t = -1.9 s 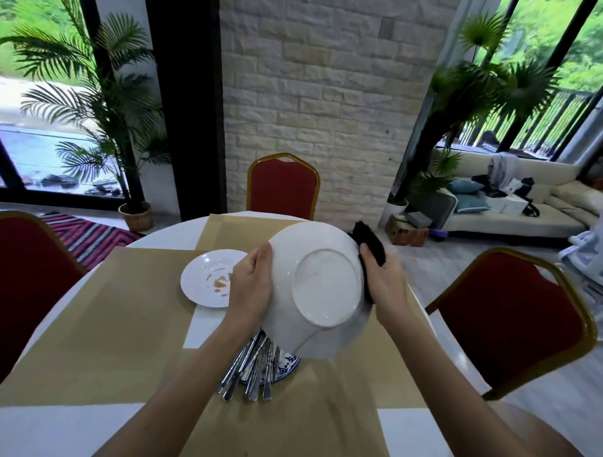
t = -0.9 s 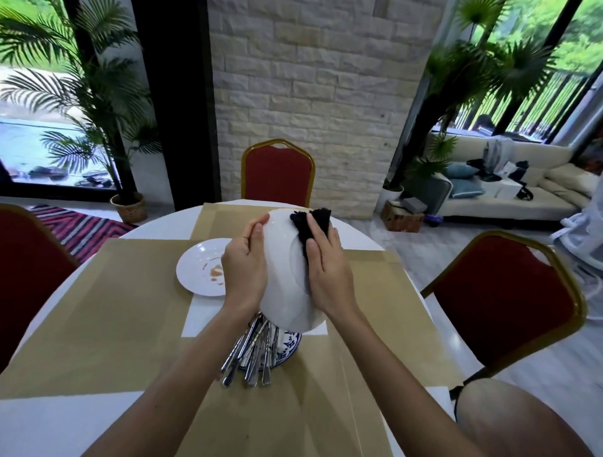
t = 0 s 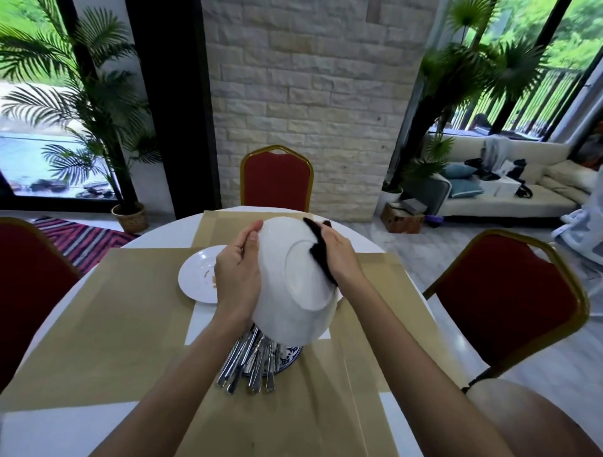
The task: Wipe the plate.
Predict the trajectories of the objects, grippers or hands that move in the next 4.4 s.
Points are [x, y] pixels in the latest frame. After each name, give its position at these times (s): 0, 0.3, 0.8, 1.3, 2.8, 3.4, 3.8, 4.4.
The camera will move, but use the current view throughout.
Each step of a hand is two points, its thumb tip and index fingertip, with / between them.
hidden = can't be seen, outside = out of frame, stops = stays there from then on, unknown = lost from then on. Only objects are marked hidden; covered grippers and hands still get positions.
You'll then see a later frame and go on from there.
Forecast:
blue-and-white floral plate: [294, 281] [283, 265] [306, 262] [308, 292] [300, 281] [308, 287] [292, 290] [303, 295]
black cloth: [320, 249] [322, 269] [355, 287] [352, 260] [304, 284] [324, 289] [300, 318] [346, 300]
left hand: [251, 232]/[261, 219] [240, 236]/[243, 221] [260, 243]/[257, 221] [282, 242]/[287, 237] [281, 264]/[285, 272] [266, 280]/[269, 243] [251, 286]/[254, 248] [273, 295]/[268, 263]
right hand: [321, 228]/[305, 219] [320, 275]/[324, 248] [350, 263]/[338, 255] [347, 252]/[343, 246] [305, 300]/[305, 291] [329, 294]/[319, 274] [313, 329]/[296, 306] [341, 306]/[357, 289]

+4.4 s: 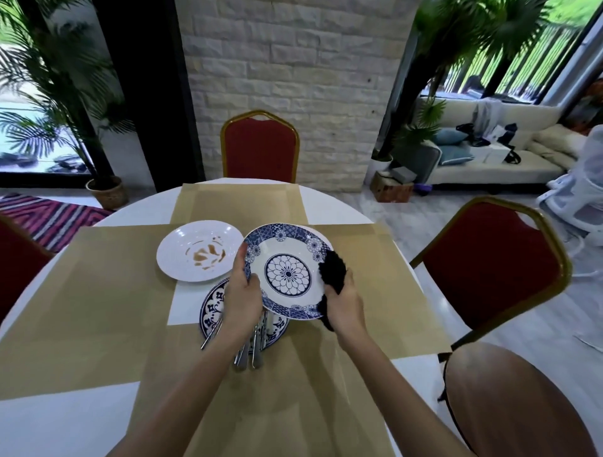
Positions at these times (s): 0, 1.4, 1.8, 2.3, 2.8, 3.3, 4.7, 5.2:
blue-and-white floral plate: [287, 271] [337, 327] [347, 325] stops
black cloth: [332, 275] [382, 334] [362, 295] [253, 256] [217, 242] [209, 230] [286, 219] [297, 242]
white plate: [200, 251] [200, 251] [200, 251] [200, 251] [198, 250] [192, 239] [292, 253] [279, 259]
left hand: [253, 273]/[247, 239] [307, 330]/[301, 322] [290, 300]/[290, 296] [174, 269]/[161, 266] [174, 263]/[169, 270] [166, 253]/[160, 253] [228, 244]/[246, 237] [215, 243]/[230, 235]
right hand: [327, 281]/[343, 263] [369, 338]/[378, 329] [365, 290]/[367, 277] [252, 236]/[250, 235] [216, 230]/[216, 232] [210, 219]/[219, 208] [289, 235]/[287, 207] [303, 256]/[294, 234]

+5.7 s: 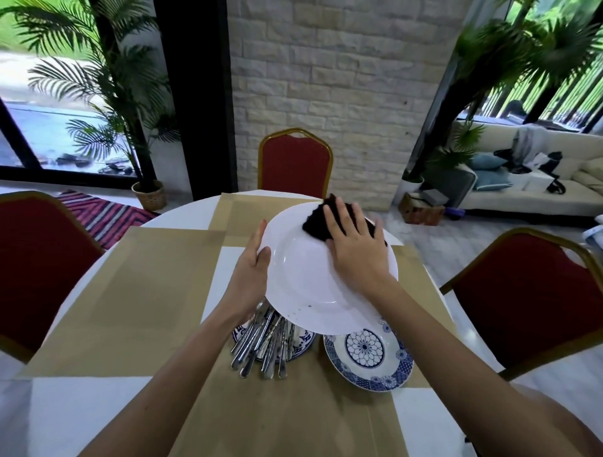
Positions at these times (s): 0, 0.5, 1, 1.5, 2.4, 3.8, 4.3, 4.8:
black cloth: [325, 221] [315, 224] [326, 280] [298, 299] [340, 245] [321, 235] [297, 295] [335, 263]
white plate: [327, 269] [339, 274] [319, 263] [320, 254] [318, 295] [337, 298] [310, 278] [324, 298]
left hand: [267, 247]/[266, 216] [276, 253]/[276, 224] [268, 246]/[267, 215] [260, 248]/[256, 221] [262, 251]/[270, 228] [285, 267]/[286, 233] [259, 262]/[256, 231] [272, 267]/[276, 237]
right hand: [331, 238]/[331, 208] [322, 240]/[316, 210] [329, 292]/[330, 271] [309, 306]/[301, 291] [333, 243]/[330, 215] [316, 248]/[322, 221] [297, 308]/[301, 280] [333, 277]/[331, 254]

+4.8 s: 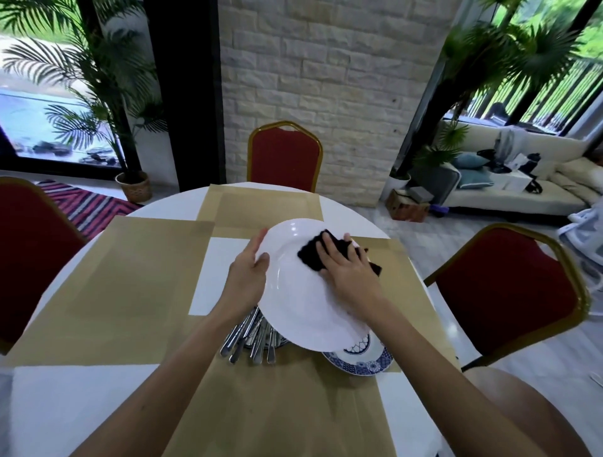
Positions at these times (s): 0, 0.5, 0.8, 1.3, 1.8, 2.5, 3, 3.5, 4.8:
black cloth: [323, 252] [296, 291] [359, 240] [374, 228] [315, 260] [319, 222] [341, 255] [353, 278] [343, 270]
white plate: [313, 285] [299, 262] [324, 275] [325, 287] [298, 267] [307, 281] [301, 268] [300, 250] [286, 252]
left hand: [262, 254]/[266, 225] [249, 239]/[248, 215] [281, 222]/[278, 261] [303, 237]/[310, 215] [258, 222]/[268, 206] [275, 228]/[289, 213] [255, 226]/[262, 207] [248, 226]/[251, 204] [237, 223]/[240, 210]
right hand: [321, 265]/[319, 243] [317, 313]/[290, 284] [346, 259]/[342, 242] [355, 232]/[363, 226] [305, 279]/[304, 251] [327, 221]/[320, 206] [346, 240]/[341, 222] [350, 259]/[352, 249] [324, 279]/[334, 249]

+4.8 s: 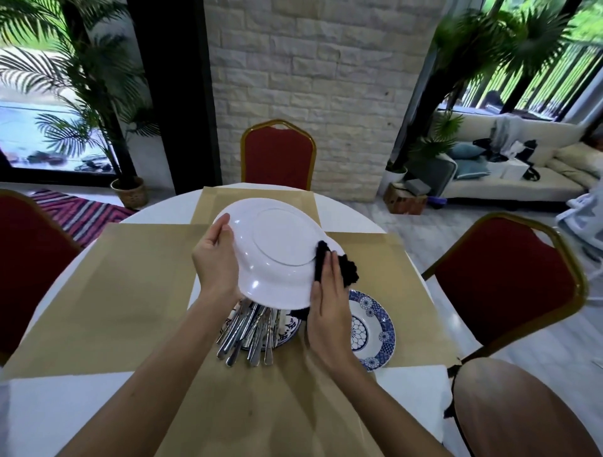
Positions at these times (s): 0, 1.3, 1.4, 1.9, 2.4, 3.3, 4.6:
black cloth: [334, 269] [300, 231] [323, 251] [320, 270] [339, 249] [298, 277] [315, 241]
white plate: [277, 253] [297, 285] [290, 277] [274, 263] [287, 270] [301, 246] [277, 276]
left hand: [225, 226]/[228, 212] [254, 241]/[261, 222] [244, 235]/[247, 216] [222, 240]/[219, 225] [238, 232]/[241, 216] [267, 248]/[249, 224] [214, 266]/[224, 240]
right hand: [315, 278]/[323, 247] [298, 217]/[289, 209] [321, 220]/[309, 217] [312, 283]/[312, 255] [342, 252]/[338, 232] [307, 268]/[293, 267] [313, 247]/[320, 221]

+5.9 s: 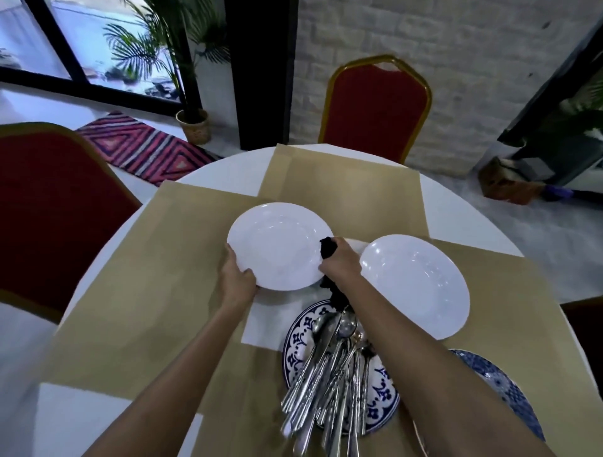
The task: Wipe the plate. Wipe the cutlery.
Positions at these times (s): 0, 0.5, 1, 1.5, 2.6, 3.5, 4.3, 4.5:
black cloth: [330, 261] [331, 261] [392, 358] [413, 434] [422, 426] [434, 393] [446, 352] [457, 358]
metal spoon: hidden hidden hidden hidden [349, 377] [400, 391] [418, 418] [419, 413]
left hand: [248, 272]/[236, 239] [247, 276]/[230, 247] [285, 343]/[296, 324] [336, 381]/[340, 364] [347, 386]/[344, 391] [381, 421]/[397, 382] [396, 433]/[426, 402] [395, 431]/[422, 398]
right hand: [327, 264]/[329, 241] [328, 263]/[331, 243] [389, 323]/[388, 319] [422, 394]/[412, 380] [431, 396]/[428, 373] [429, 434]/[411, 361] [456, 391]/[437, 345] [460, 380]/[448, 338]

